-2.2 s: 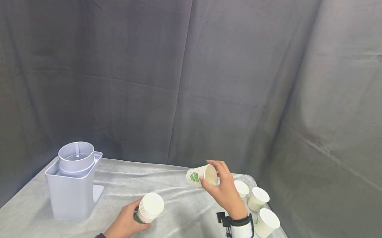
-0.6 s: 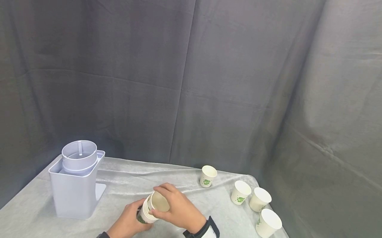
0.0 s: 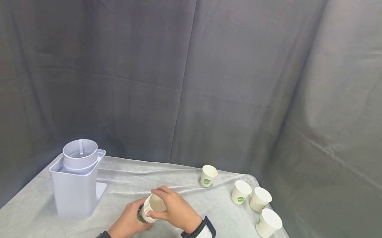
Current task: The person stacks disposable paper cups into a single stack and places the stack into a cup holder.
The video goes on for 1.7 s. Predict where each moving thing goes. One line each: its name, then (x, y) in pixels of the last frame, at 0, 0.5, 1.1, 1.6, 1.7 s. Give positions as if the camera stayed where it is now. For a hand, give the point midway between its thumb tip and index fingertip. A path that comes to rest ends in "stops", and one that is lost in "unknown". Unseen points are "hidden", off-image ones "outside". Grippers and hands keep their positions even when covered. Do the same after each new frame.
right hand: (152, 197) (152, 198) (159, 190) (192, 171) unknown

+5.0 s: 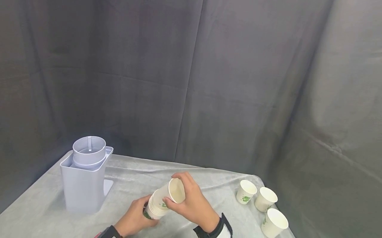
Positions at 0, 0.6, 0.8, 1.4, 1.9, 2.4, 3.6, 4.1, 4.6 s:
white paper cup with green logo: (169, 194) (167, 196) (165, 199) (164, 202) (164, 202) (165, 199) stops
right hand: (170, 186) (166, 190) (164, 193) (161, 195) (160, 195) (172, 191) (261, 208) (263, 210) (264, 213)

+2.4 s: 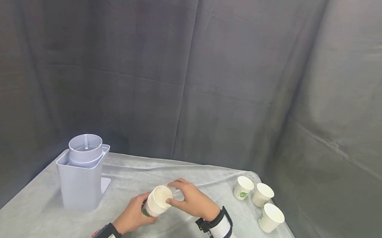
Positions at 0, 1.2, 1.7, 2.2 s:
right hand: (170, 188) (257, 204) (260, 206) (261, 209)

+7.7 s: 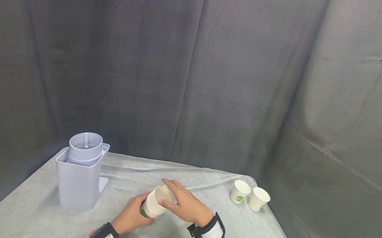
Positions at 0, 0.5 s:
right hand: (164, 184) (197, 171)

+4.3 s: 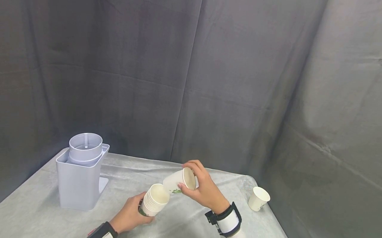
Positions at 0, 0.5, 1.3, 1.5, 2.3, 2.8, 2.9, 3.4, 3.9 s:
white paper cup with green logo: (180, 181) (167, 190) (163, 193) (162, 194) (160, 198) (163, 197) (161, 195) stops
right hand: (181, 173) (167, 181) (159, 187) (158, 188) (155, 192) (160, 191) (164, 188) (205, 167) (236, 171)

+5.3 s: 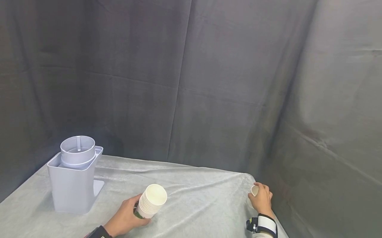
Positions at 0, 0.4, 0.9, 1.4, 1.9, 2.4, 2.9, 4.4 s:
white paper cup with green logo: (255, 193) (252, 186) (244, 178) (224, 172) (180, 184) (163, 193) (159, 195) (154, 200)
right hand: (250, 185) (247, 179) (240, 167) (221, 161) (181, 170) (163, 181) (157, 185) (151, 190)

